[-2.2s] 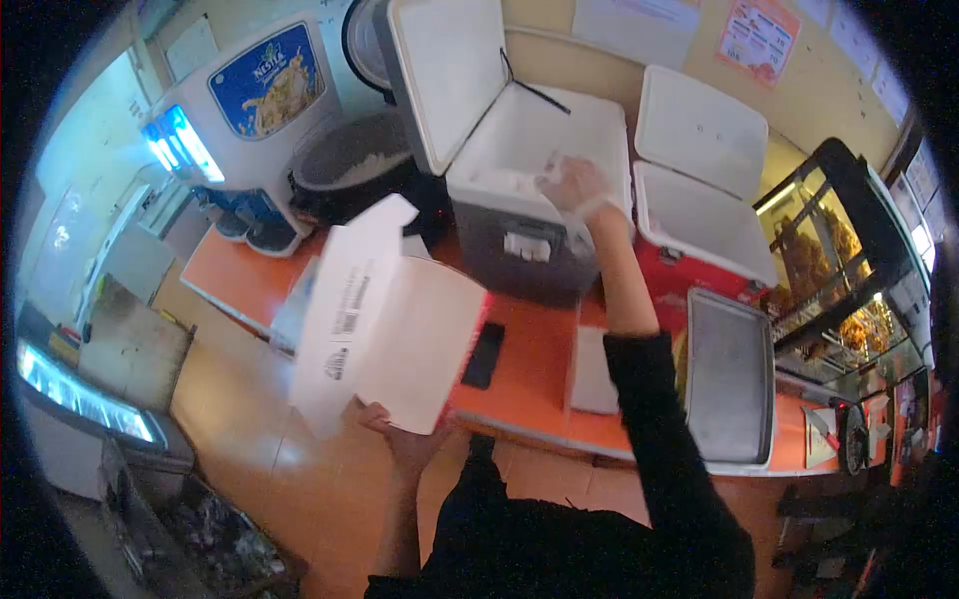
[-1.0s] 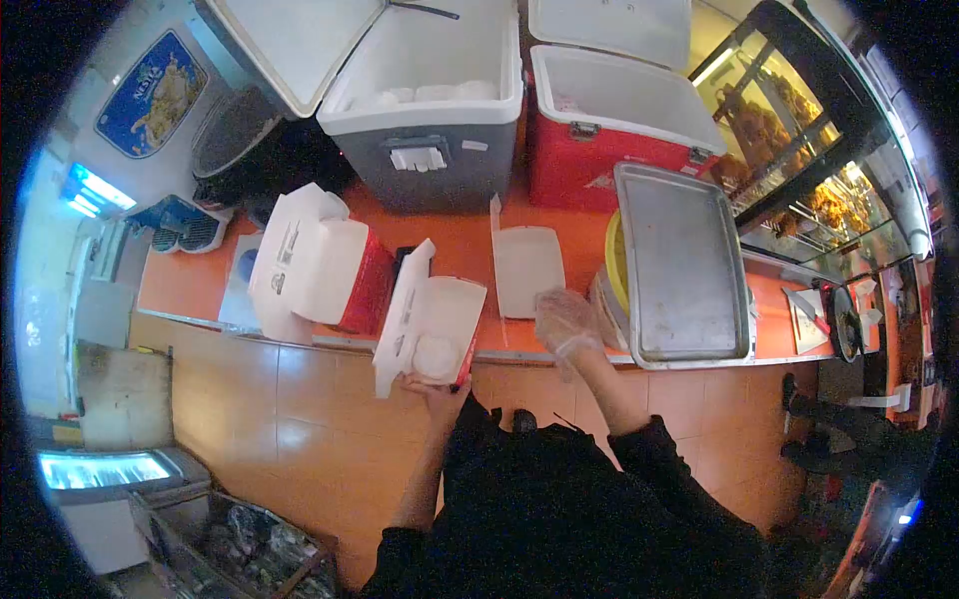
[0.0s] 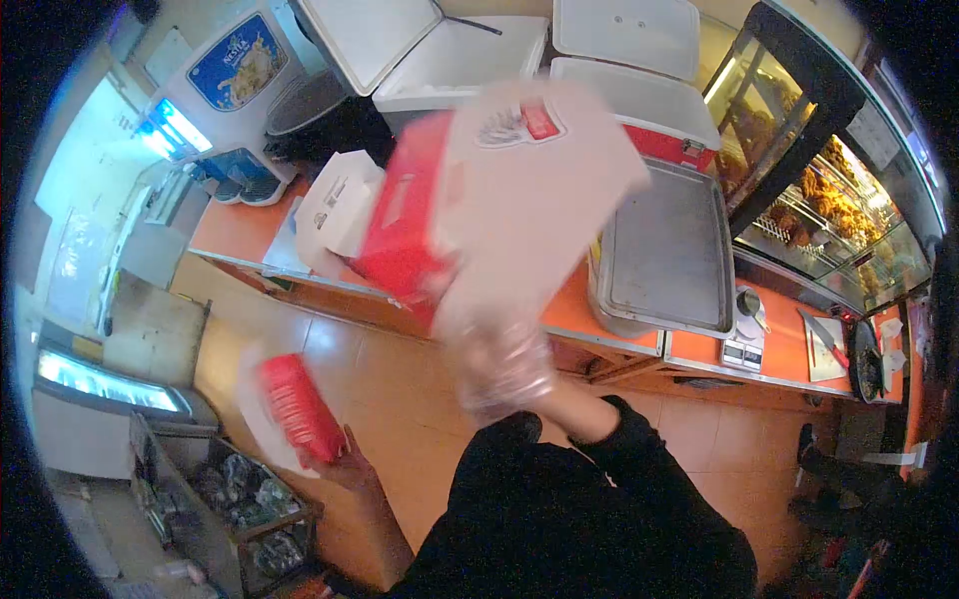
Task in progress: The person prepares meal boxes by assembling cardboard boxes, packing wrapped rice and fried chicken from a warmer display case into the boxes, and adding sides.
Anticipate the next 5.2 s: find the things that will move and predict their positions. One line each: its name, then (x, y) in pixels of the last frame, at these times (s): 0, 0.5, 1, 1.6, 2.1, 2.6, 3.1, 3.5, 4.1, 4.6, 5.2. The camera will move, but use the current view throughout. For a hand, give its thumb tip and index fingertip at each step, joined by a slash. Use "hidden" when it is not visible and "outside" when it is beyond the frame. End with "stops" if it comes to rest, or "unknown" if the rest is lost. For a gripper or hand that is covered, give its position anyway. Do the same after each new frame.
red and white cardboard meal box: (292, 412) (271, 368) (356, 191) (407, 175) (351, 189) (353, 210) (369, 253) (357, 332) (344, 320) (723, 375) (770, 357)
red and white cardboard meal box: (502, 202) (517, 260) (522, 233) (522, 233) (522, 233) (522, 233) (534, 256) (523, 279) (524, 388) (796, 392) (808, 347)
white wrapped rice portion: hidden hidden hidden (409, 97) (363, 215) (364, 237) (386, 287) (374, 367) (556, 387) (715, 390) (763, 361)
white wrapped rice portion: hidden hidden hidden hidden hidden (529, 160) (535, 283) (523, 302) (494, 397) (781, 388) (792, 353)
left hand: (336, 433)/(302, 401) (339, 380)/(312, 393) (397, 243)/(346, 236) (424, 226)/(376, 217) (386, 229)/(331, 230) (383, 255)/(335, 250) (359, 326)/(345, 300) (349, 375)/(351, 362) (359, 375)/(342, 346) (715, 385)/(709, 382) (770, 361)/(753, 342)
right hand: (437, 301)/(433, 297) (515, 325)/(506, 307) (454, 80)/(465, 74) (388, 110)/(402, 92) (406, 97)/(423, 92) (517, 170)/(523, 141) (540, 221)/(550, 211) (532, 236)/(537, 235) (559, 371)/(559, 362) (813, 415)/(815, 407) (790, 351)/(796, 347)

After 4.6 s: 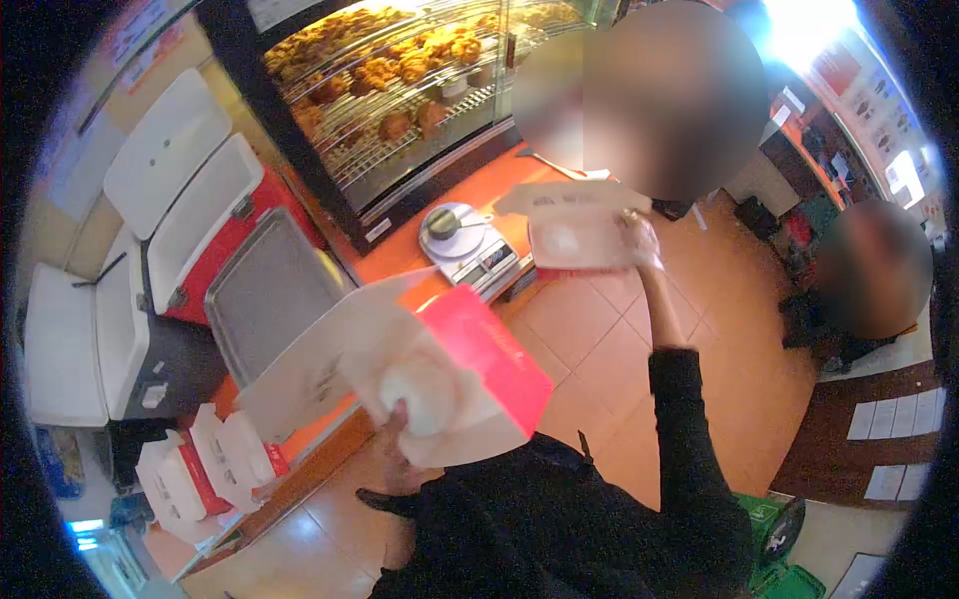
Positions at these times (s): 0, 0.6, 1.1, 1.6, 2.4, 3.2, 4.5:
red and white cardboard meal box: (412, 374) (493, 255) (443, 230) (422, 185) (426, 174) (431, 211) (541, 126)
red and white cardboard meal box: (577, 228) (552, 175) (548, 182) (548, 182) (548, 182) (548, 182) (600, 184)
white wrapped rice portion: (418, 395) (485, 270) (472, 255) (448, 207) (443, 197) (446, 236) (554, 150)
white wrapped rice portion: (557, 243) (540, 200) (540, 191) (539, 181) (539, 181) (539, 181) (590, 184)
fried chicken piece: hidden hidden hidden (420, 62) (430, 87) (455, 195) (571, 149)
left hand: (399, 405)/(414, 388) (486, 268)/(462, 264) (468, 250)/(447, 254) (447, 202)/(404, 231) (445, 188)/(408, 219) (449, 231)/(413, 250) (567, 154)/(538, 145)
right hand: (619, 224)/(613, 215) (537, 200)/(541, 189) (491, 109)/(493, 103) (412, 60)/(403, 47) (433, 103)/(414, 83) (353, 94)/(352, 73) (626, 169)/(620, 170)

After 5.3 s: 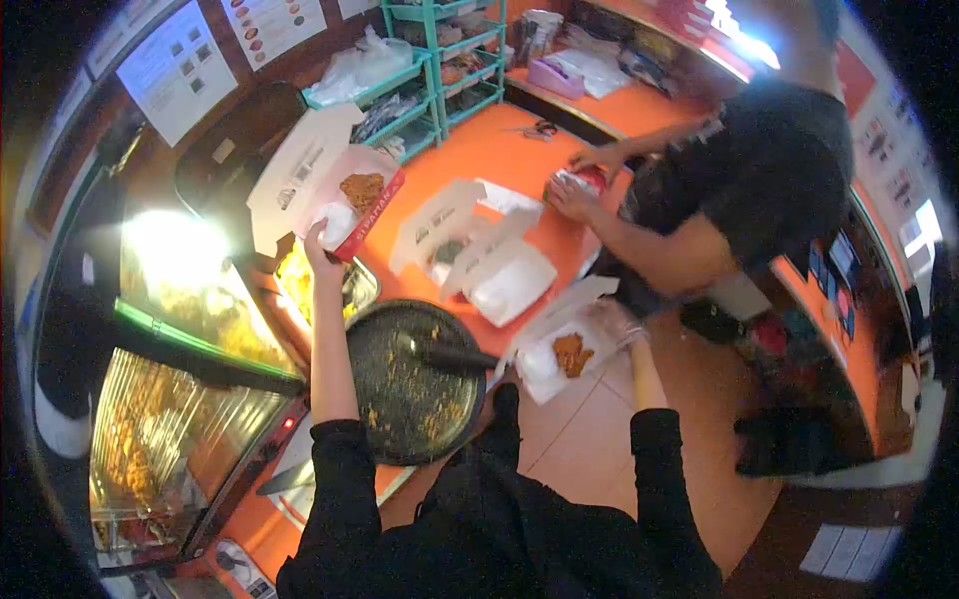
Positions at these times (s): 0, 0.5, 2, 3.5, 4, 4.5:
red and white cardboard meal box: outside outside outside outside (303, 571) (475, 411)
red and white cardboard meal box: (327, 187) (382, 196) hidden hidden (369, 188) (369, 188)
red and white cardboard meal box: (562, 344) (524, 300) hidden hidden (488, 269) (488, 269)
white wrapped rice portion: (331, 222) (385, 225) hidden hidden hidden hidden
white wrapped rice portion: (538, 362) (511, 314) hidden hidden hidden (476, 295)
fried chicken piece: (361, 190) (408, 202) hidden hidden hidden hidden
fried chicken piece: (571, 353) (537, 297) hidden hidden (502, 280) (502, 280)
fried chicken piece: hidden hidden hidden outside outside (510, 405)
left hand: (324, 222)/(326, 216) (378, 221)/(369, 220) outside outside (293, 583)/(275, 569) (466, 429)/(445, 410)
right hand: (586, 312)/(580, 312) (532, 260)/(538, 265) (176, 592)/(176, 590) outside outside (534, 390)/(561, 383)

